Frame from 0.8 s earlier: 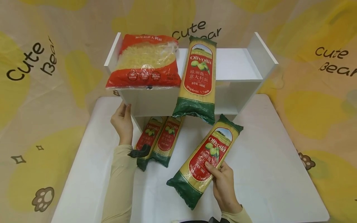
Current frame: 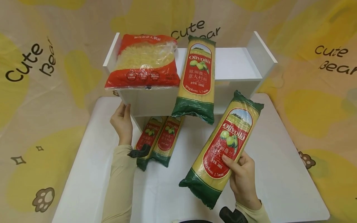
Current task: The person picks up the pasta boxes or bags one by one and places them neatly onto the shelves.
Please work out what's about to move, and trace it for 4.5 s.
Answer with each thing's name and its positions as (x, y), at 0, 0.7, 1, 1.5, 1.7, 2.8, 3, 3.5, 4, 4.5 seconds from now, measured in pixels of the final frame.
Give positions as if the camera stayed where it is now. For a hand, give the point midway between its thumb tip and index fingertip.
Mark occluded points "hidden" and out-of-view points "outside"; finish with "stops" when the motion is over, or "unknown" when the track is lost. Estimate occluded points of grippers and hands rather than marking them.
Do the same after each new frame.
green and yellow spaghetti pack: (224, 147) (231, 140) (233, 131) (235, 121) (235, 116) (236, 86) (236, 82) (236, 80) stops
right hand: (224, 149) (231, 143) (235, 133) (237, 119) (238, 114) (239, 86) (238, 82) (241, 86) (242, 89) (243, 89)

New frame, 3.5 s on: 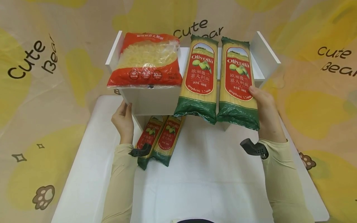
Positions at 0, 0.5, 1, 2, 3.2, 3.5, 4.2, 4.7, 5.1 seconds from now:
right hand: (244, 87) (245, 90) (246, 90) (246, 113) (203, 132) (196, 132) (181, 135) (175, 138) (173, 139)

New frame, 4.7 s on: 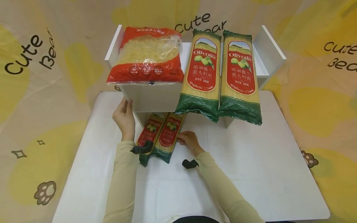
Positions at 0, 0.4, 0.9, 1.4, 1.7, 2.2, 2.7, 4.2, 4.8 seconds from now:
green and yellow spaghetti pack: (169, 133) (169, 133) (169, 134) (175, 139) (176, 141) (174, 140) (177, 143) (178, 148) (177, 152)
right hand: (175, 136) (173, 136) (174, 136) (179, 142) (180, 143) (178, 143) (178, 143) (177, 146) (177, 150)

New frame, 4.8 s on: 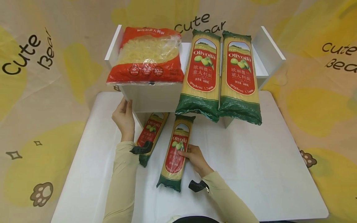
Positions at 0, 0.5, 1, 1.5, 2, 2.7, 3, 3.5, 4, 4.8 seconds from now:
green and yellow spaghetti pack: (177, 152) (176, 156) (176, 161) (176, 156) (179, 138) (178, 123) (175, 116) (173, 113) (172, 113) (170, 106)
right hand: (177, 151) (176, 155) (177, 159) (178, 154) (182, 135) (181, 117) (180, 113) (178, 110) (176, 117) (174, 112)

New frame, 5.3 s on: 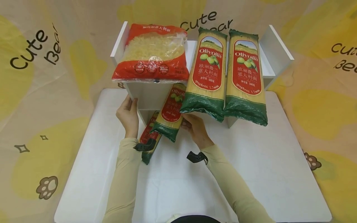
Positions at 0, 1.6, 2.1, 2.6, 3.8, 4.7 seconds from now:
green and yellow spaghetti pack: (151, 134) (151, 134) (157, 137) (161, 139) (189, 143) (190, 146)

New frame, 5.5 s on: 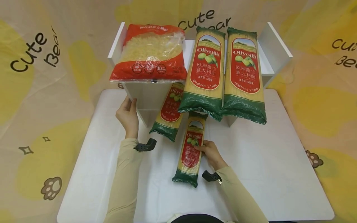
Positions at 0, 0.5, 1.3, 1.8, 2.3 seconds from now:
green and yellow spaghetti pack: (192, 149) (195, 153) (204, 166) (208, 150) (207, 129)
right hand: (193, 146) (197, 150) (205, 161) (211, 143) (210, 123)

